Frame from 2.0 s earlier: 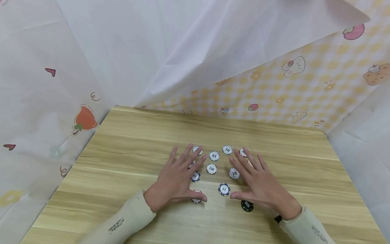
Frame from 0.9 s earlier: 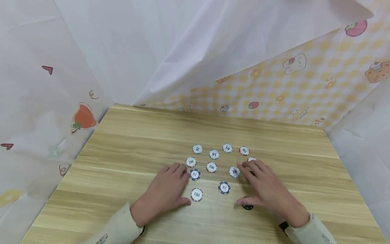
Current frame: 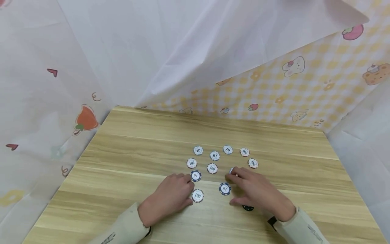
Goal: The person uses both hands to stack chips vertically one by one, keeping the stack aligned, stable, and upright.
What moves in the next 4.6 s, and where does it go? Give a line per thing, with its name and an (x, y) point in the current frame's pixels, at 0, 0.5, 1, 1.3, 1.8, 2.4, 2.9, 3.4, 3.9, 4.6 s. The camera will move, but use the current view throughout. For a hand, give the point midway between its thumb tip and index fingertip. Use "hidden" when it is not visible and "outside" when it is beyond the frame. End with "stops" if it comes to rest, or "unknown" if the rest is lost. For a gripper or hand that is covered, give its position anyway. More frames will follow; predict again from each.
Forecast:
blue-rimmed 10 poker chip: (225, 189) (225, 189) (225, 189) (225, 188) (225, 188) (225, 189) (223, 189) (219, 191) (214, 191) (207, 193)
right hand: (226, 191) (225, 189) (223, 190) (223, 190) (223, 191) (225, 191) (222, 191) (218, 192) (212, 194) (205, 196)

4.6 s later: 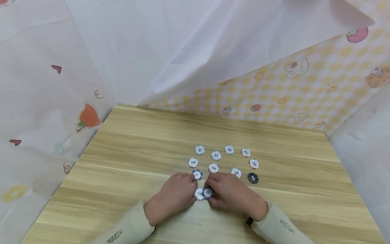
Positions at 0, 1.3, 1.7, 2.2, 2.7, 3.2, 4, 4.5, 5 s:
blue-rimmed 10 poker chip: (208, 192) (200, 195) stops
right hand: (206, 195) (198, 196) (198, 196) (206, 194) (223, 191) (234, 194) (243, 205) (246, 208) (246, 205)

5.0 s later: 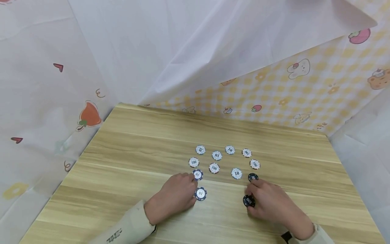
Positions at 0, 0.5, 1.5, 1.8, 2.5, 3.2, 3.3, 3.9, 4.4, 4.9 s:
black 100 poker chip: (249, 201) (247, 197) (234, 194) (230, 194) (221, 194) (216, 193) (215, 194) (211, 193) (207, 193) (204, 194)
right hand: (246, 205) (245, 201) (232, 196) (228, 196) (219, 195) (213, 195) (212, 195) (208, 195) (204, 195) (202, 196)

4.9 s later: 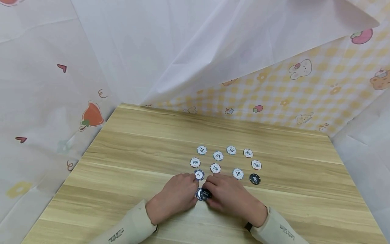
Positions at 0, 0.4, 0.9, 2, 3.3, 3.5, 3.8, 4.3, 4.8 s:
right hand: (203, 197) (201, 196) (199, 195) (199, 195) (224, 189) (231, 188) (239, 186) (249, 183) (253, 180)

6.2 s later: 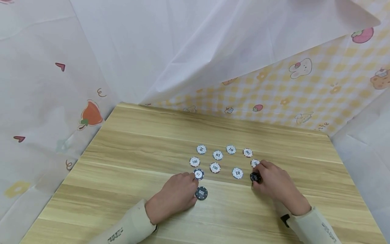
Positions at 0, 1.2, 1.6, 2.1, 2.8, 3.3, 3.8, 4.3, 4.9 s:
black 100 poker chip: (255, 177) (247, 178) (243, 178) (238, 178) (233, 179) (230, 180) (226, 181) (222, 182) (216, 183)
right hand: (253, 179) (245, 179) (241, 179) (237, 180) (231, 180) (228, 181) (224, 182) (218, 183) (214, 185)

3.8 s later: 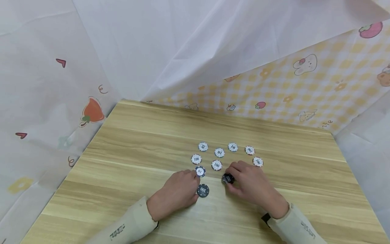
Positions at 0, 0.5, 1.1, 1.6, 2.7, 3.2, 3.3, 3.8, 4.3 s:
black 100 poker chip: (228, 179) (223, 180) (218, 181) (214, 183) (207, 187) (205, 189) (205, 190) (202, 191) (202, 192)
right hand: (226, 180) (220, 181) (215, 183) (211, 185) (204, 188) (202, 191) stops

